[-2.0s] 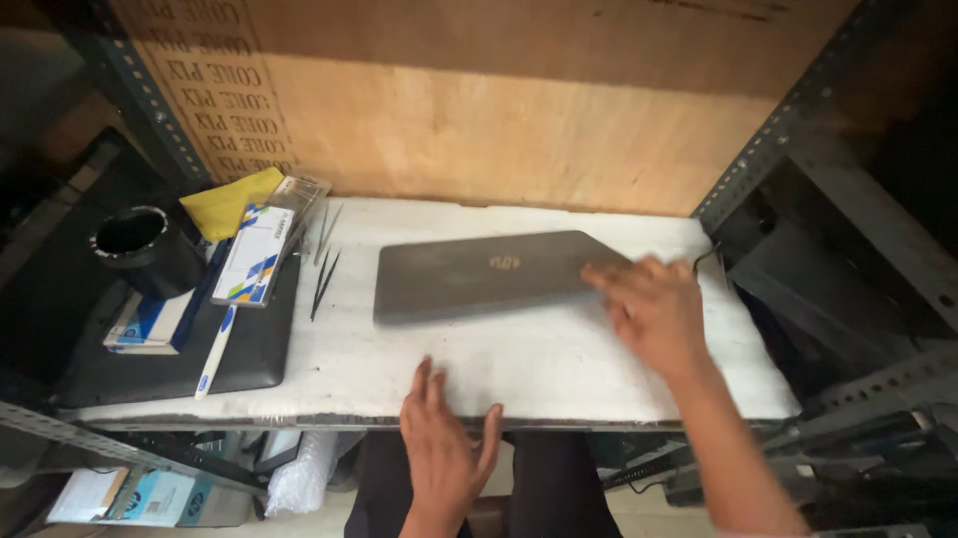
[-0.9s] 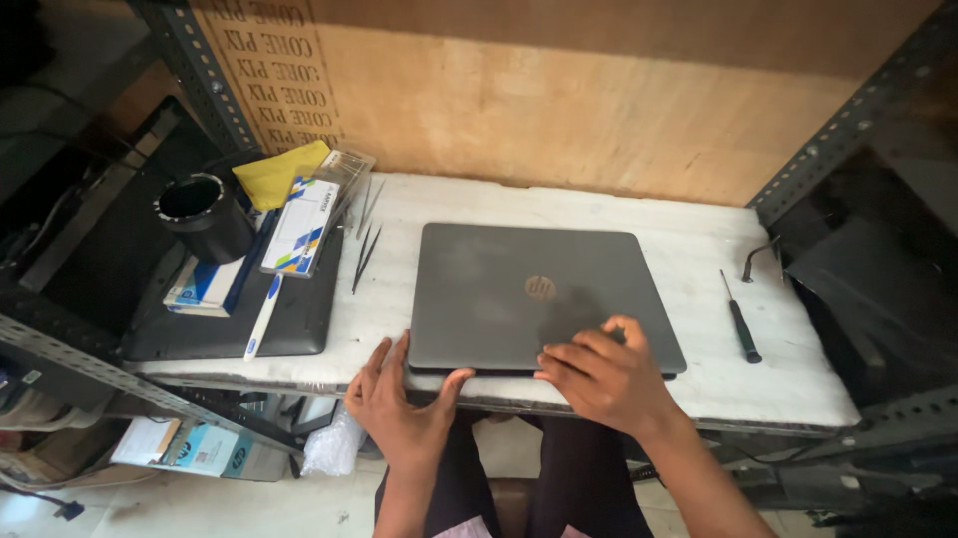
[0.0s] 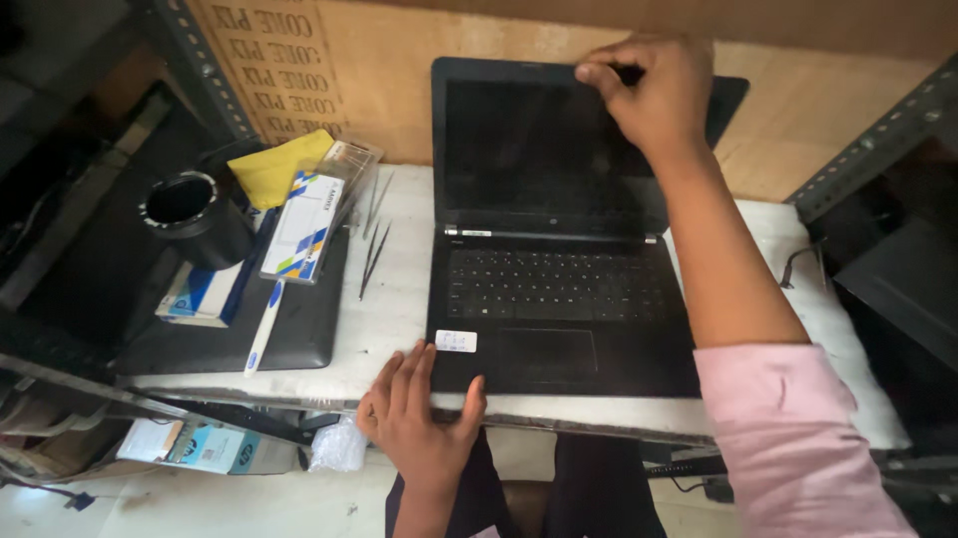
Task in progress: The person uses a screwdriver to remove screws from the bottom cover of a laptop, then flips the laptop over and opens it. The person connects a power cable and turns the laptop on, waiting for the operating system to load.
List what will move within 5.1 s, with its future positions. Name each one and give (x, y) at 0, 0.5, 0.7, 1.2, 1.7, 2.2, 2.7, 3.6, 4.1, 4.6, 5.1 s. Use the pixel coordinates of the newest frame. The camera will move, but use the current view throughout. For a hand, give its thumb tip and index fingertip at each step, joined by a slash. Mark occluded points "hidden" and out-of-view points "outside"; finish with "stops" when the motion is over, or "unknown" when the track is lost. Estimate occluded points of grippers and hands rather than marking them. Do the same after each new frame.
gray and black HP laptop: (554, 248) (554, 248) (594, 251) stops
black power cable: (801, 251) (801, 251) (801, 251) (801, 251) hidden hidden hidden (769, 183) (767, 175) (765, 168) (719, 255)
left hand: (477, 378)/(429, 346) (478, 377)/(429, 344) (471, 368)/(436, 345) (452, 219)/(447, 181) (466, 233)/(452, 190) (399, 196)/(395, 196) (434, 218)/(436, 214) (450, 231)/(465, 218) (460, 228)/(474, 213) (459, 216)/(466, 189) (463, 191)/(498, 198)
right hand: (580, 71)/(587, 59) (590, 87)/(604, 69) (653, 166)/(661, 160) (710, 223)/(713, 218) (717, 233)/(722, 229) (729, 268)/(760, 257) (744, 274)/(755, 263) (689, 213)/(686, 173) (808, 19)/(803, 20) (561, 10)/outside (494, 189)/(486, 163)

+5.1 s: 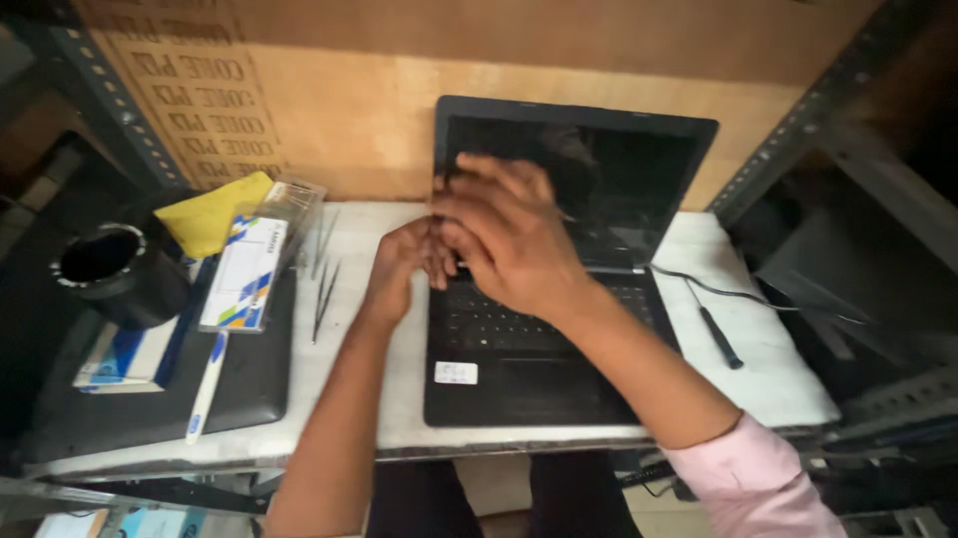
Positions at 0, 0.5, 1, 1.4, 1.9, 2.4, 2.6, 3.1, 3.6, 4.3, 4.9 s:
black power cable: (666, 272) (673, 322) (614, 295) (594, 377) (582, 330) (589, 331) (588, 330) (594, 338) (591, 336) (600, 346) (600, 346)
left hand: (420, 232)/(454, 235) (436, 258)/(448, 255) (411, 280)/(418, 265) (414, 281)/(415, 281) (413, 281)/(416, 277) (415, 277)/(418, 270) (416, 276)/(418, 270) (421, 280)/(418, 264) (416, 243)/(413, 244) (406, 275)/(431, 251) (410, 266)/(427, 255)
right hand: (453, 230)/(442, 205) (532, 300)/(541, 225) (647, 312)/(663, 297) (639, 390)/(659, 384) (678, 349)/(686, 334) (676, 332)/(688, 330) (698, 339)/(714, 340) (677, 356)/(685, 348) (692, 346)/(693, 348) (685, 345)/(690, 343) (687, 351)/(692, 355)

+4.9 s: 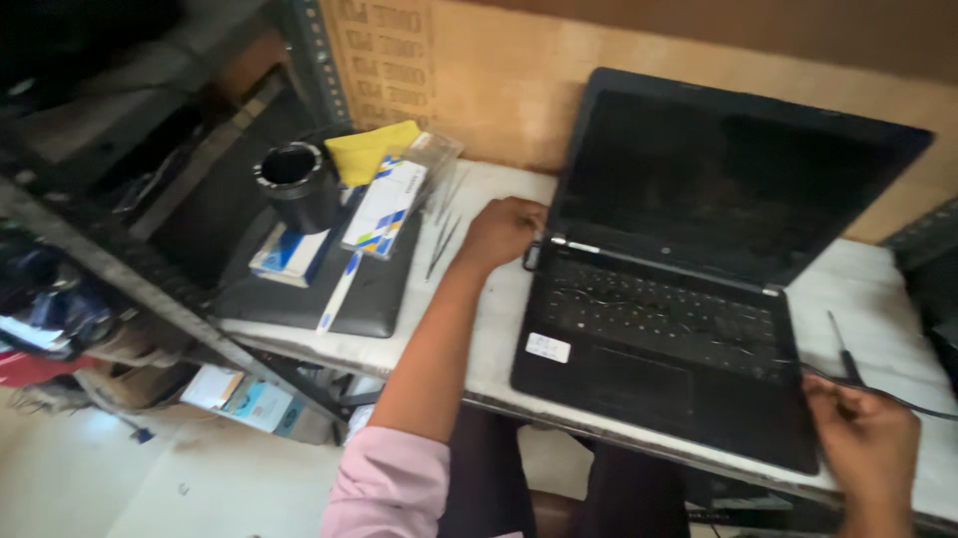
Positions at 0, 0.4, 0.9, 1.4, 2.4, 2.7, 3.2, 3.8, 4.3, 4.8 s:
black-handled screwdriver: (847, 360) (847, 360) (847, 360) (847, 360) (879, 371) (872, 362) (868, 356) (869, 363) (878, 365) (879, 369)
left hand: (531, 225)/(549, 218) (535, 235)/(548, 230) (560, 267)/(572, 214) (558, 267)/(571, 213) (548, 221)/(549, 226) (556, 241)/(550, 241) (543, 221)/(544, 228) (541, 202)/(538, 216) (541, 226)/(542, 220) (541, 226)/(540, 223)
right hand: (812, 389)/(816, 395) (822, 402)/(817, 391) (822, 404)/(820, 393) (824, 401)/(822, 391) (843, 390)/(866, 387) (836, 387)/(862, 389) (836, 384)/(854, 384) (834, 381)/(851, 379) (844, 383)/(854, 369) (885, 392)/(877, 369)

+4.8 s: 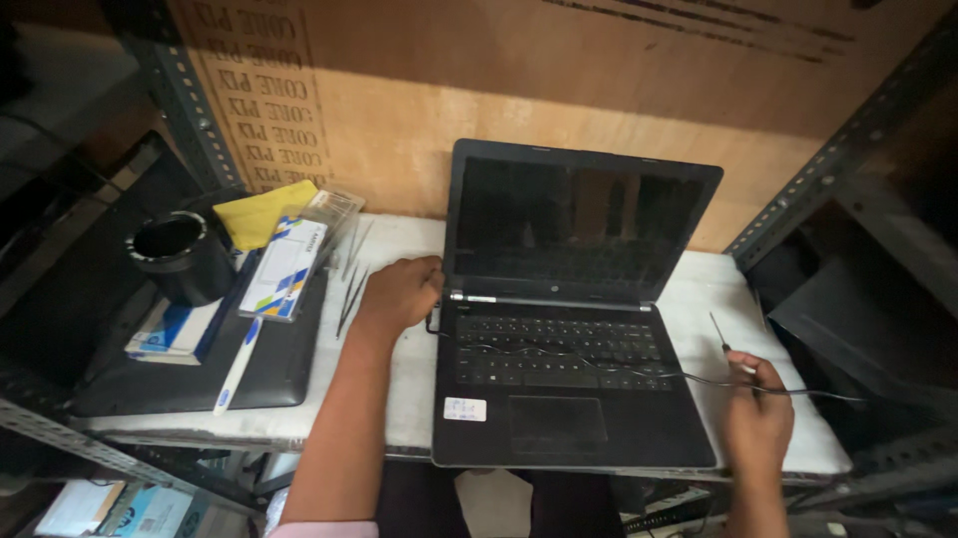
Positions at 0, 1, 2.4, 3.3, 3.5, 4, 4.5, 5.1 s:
black-handled screwdriver: (730, 356) (571, 240) (547, 291) (557, 272) (601, 264) (686, 272) (683, 281) (673, 302)
left hand: (439, 274)/(438, 271) (448, 302)/(440, 285) (439, 312)/(432, 306) (437, 299)/(431, 294) (439, 294)/(437, 289) (432, 282)/(447, 270) (427, 283)/(448, 267) (416, 274)/(434, 270)
right hand: (737, 374)/(729, 356) (580, 232)/(565, 228) (541, 296)/(532, 282) (555, 274)/(547, 265) (595, 260)/(593, 263) (678, 269)/(674, 283) (681, 267)/(668, 282) (659, 280)/(659, 298)

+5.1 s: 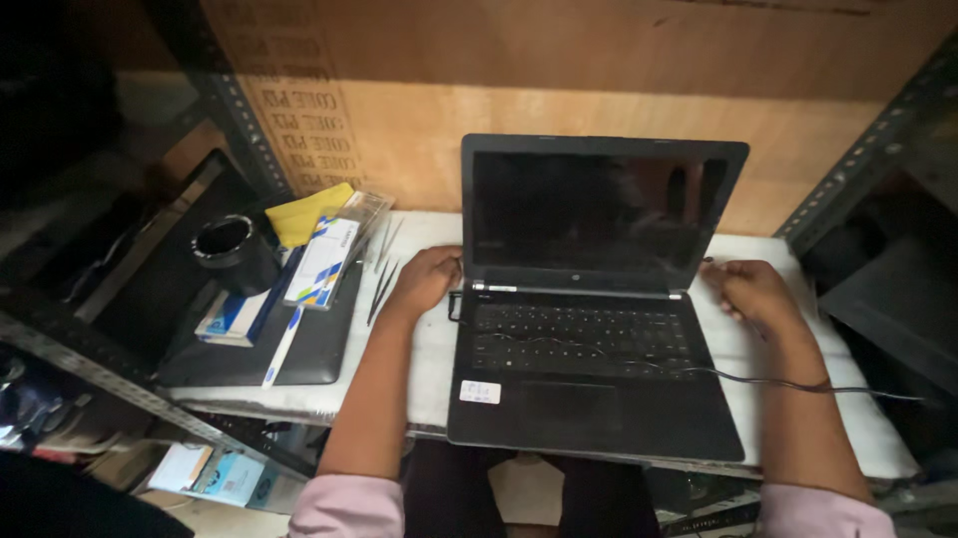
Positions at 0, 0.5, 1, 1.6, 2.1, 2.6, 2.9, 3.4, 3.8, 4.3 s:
black-handled screwdriver: (724, 291) (730, 260) (767, 258) hidden hidden (771, 249) (773, 249) (753, 257) (765, 254) (759, 260)
right hand: (706, 268)/(708, 288) (737, 245)/(721, 267) (729, 253)/(748, 258) unknown

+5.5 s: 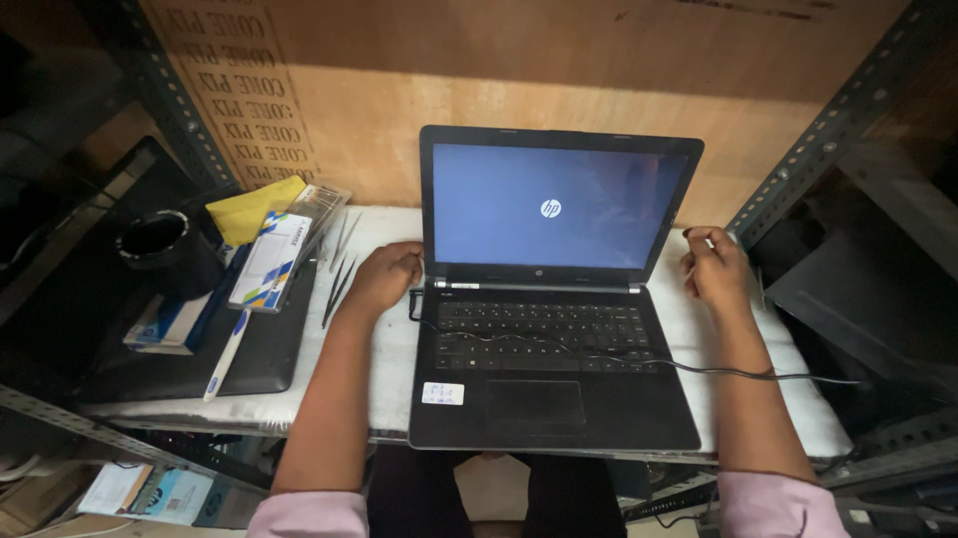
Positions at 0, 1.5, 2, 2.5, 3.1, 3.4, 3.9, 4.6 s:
black-handled screwdriver: (698, 262) (682, 268) (687, 286) (688, 287) (704, 268) (679, 287) (694, 295) (696, 298)
left hand: (410, 263)/(427, 267) (410, 260)/(424, 269) (410, 265)/(424, 272) (409, 266)/(426, 269) (342, 213)/(400, 201) (409, 227)/(419, 272) (430, 300)/(414, 304) (453, 331)/(473, 325)
right hand: (692, 233)/(684, 238) (671, 243)/(670, 247) (665, 247)/(666, 249) (663, 252)/(662, 249) (700, 234)/(684, 232) (666, 264)/(657, 259) (674, 258)/(671, 244) (672, 258)/(675, 245)

